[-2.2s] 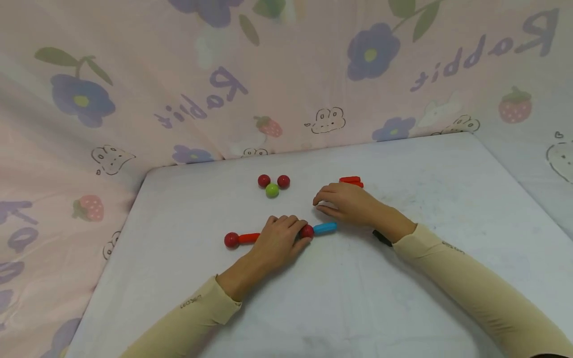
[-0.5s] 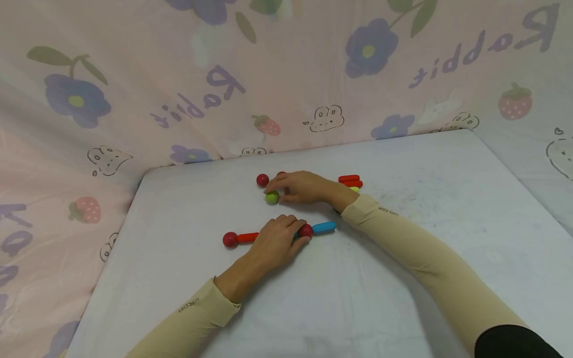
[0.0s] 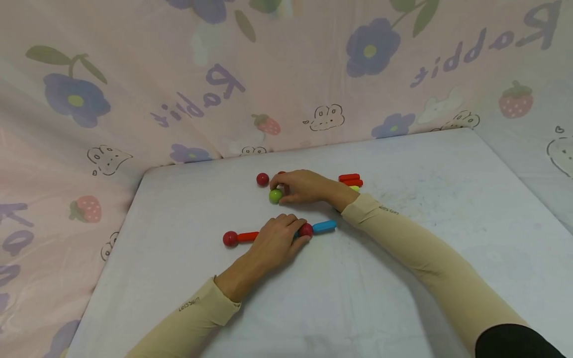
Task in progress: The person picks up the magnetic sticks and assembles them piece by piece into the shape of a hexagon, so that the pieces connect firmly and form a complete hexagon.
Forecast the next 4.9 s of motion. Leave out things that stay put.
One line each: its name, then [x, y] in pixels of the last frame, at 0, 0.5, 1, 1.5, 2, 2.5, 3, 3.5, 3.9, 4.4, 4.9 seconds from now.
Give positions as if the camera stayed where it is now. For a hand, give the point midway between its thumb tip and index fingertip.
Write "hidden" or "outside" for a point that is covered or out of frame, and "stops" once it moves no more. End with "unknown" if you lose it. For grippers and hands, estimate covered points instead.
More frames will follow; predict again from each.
green magnetic ball: [276, 196] [281, 195] [299, 197] [316, 198] [330, 207] [334, 216] [335, 220] [334, 222] [329, 220] stops
right hand: [277, 197] [283, 197] [300, 200] [320, 199] [334, 210] [337, 218] [338, 222] [338, 224] [345, 212] [354, 199] [357, 202]

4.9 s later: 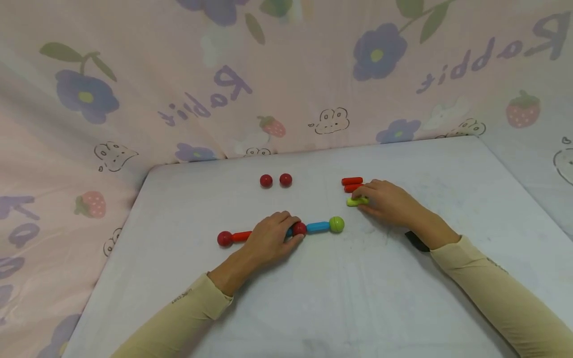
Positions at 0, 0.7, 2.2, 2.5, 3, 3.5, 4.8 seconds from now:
yellow-green magnetic stick: [357, 201] [357, 202] [349, 216] stops
right hand: [360, 206] [361, 208] [354, 221] [353, 221] [354, 221] [348, 196] [300, 181]

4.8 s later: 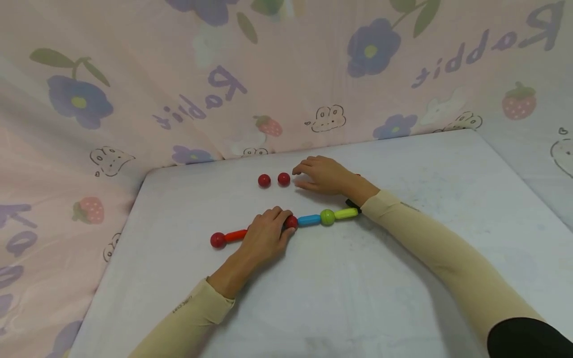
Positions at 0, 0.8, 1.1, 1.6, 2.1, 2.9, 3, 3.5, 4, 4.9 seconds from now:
red magnetic ball: [284, 179] [283, 179] [284, 179] [293, 181] [306, 185] [329, 191] [331, 192] [346, 196] [356, 201] [365, 207]
right hand: [297, 180] [283, 181] [284, 182] [293, 183] [306, 186] [330, 193] [332, 194] [349, 199] [360, 204] [368, 210]

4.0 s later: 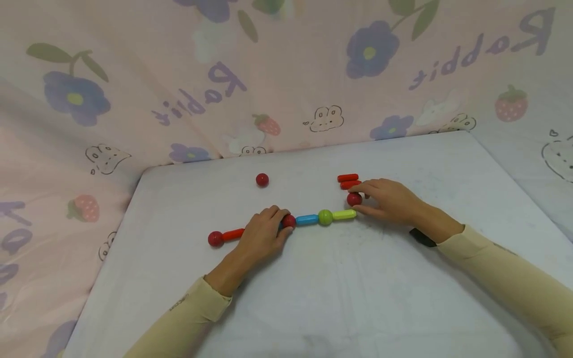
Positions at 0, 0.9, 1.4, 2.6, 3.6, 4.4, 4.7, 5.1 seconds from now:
magnetic stick and ball chain: [289, 221] [289, 220] [289, 221] [286, 217] [286, 217] [283, 219] [284, 205] [284, 205]
green magnetic ball: [325, 217] [325, 217] [325, 217] [321, 210] [320, 209] [318, 213] [320, 204] [319, 203]
red magnetic ball: [354, 200] [362, 207] [362, 209] [357, 220] [355, 223] [357, 219] [354, 217] [353, 217]
left hand: [293, 224] [293, 223] [293, 223] [289, 220] [290, 220] [253, 231] [257, 223] [237, 235]
right hand: [358, 203] [366, 209] [365, 211] [358, 226] [356, 227] [356, 225] stops

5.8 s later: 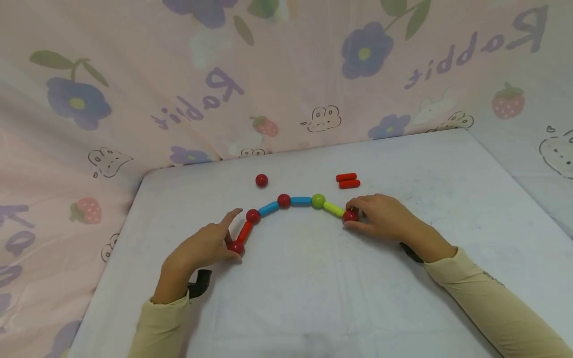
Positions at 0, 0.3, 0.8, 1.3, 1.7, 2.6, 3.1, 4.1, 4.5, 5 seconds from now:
magnetic stick and ball chain: [284, 201] [284, 201] [285, 201] [284, 209] [282, 207] [282, 207] [283, 207] [272, 218] [264, 239] [248, 243]
green magnetic ball: [319, 201] [319, 201] [318, 201] [318, 200] [317, 201] [316, 201] [317, 201] [303, 203] [282, 207] [262, 209]
yellow-green magnetic stick: [334, 209] [334, 209] [334, 208] [333, 209] [332, 210] [331, 210] [332, 210] [320, 208] [299, 205] [278, 204]
red magnetic ball: [350, 217] [350, 217] [350, 217] [348, 218] [348, 218] [347, 218] [348, 218] [337, 213] [315, 203] [293, 199]
left hand: [244, 239] [260, 250] [252, 229] [265, 240] [271, 243] [269, 237] [270, 236] [279, 262] [276, 242] [276, 206]
right hand: [352, 221] [351, 221] [351, 221] [349, 223] [348, 223] [348, 223] [348, 222] [338, 216] [314, 206] [293, 201]

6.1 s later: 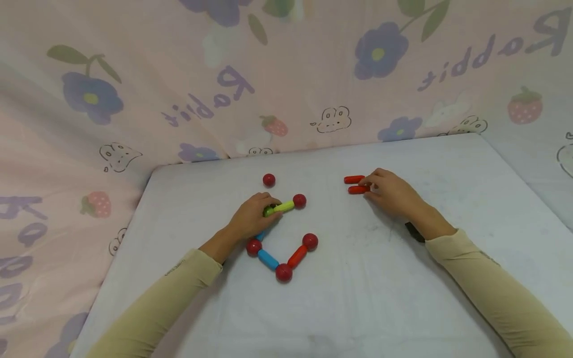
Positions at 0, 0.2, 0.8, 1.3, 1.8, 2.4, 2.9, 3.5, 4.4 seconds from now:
magnetic stick and ball chain: [254, 247] [254, 248] [254, 248] [253, 248] [254, 248] [256, 252] [256, 260] [257, 259] [253, 271]
yellow-green magnetic stick: [284, 207] [284, 207] [284, 207] [285, 208] [285, 207] [281, 208] [277, 210] [273, 208] [266, 212]
red magnetic ball: [299, 201] [299, 201] [299, 201] [299, 201] [299, 201] [296, 199] [289, 199] [283, 197] [274, 204]
red magnetic stick: [359, 189] [359, 192] [334, 193] [320, 197] [316, 202] [312, 204] [306, 202] [297, 198] [288, 205]
right hand: [367, 193] [367, 195] [341, 195] [326, 200] [321, 206] [316, 208] [304, 207] [303, 217] [303, 190]

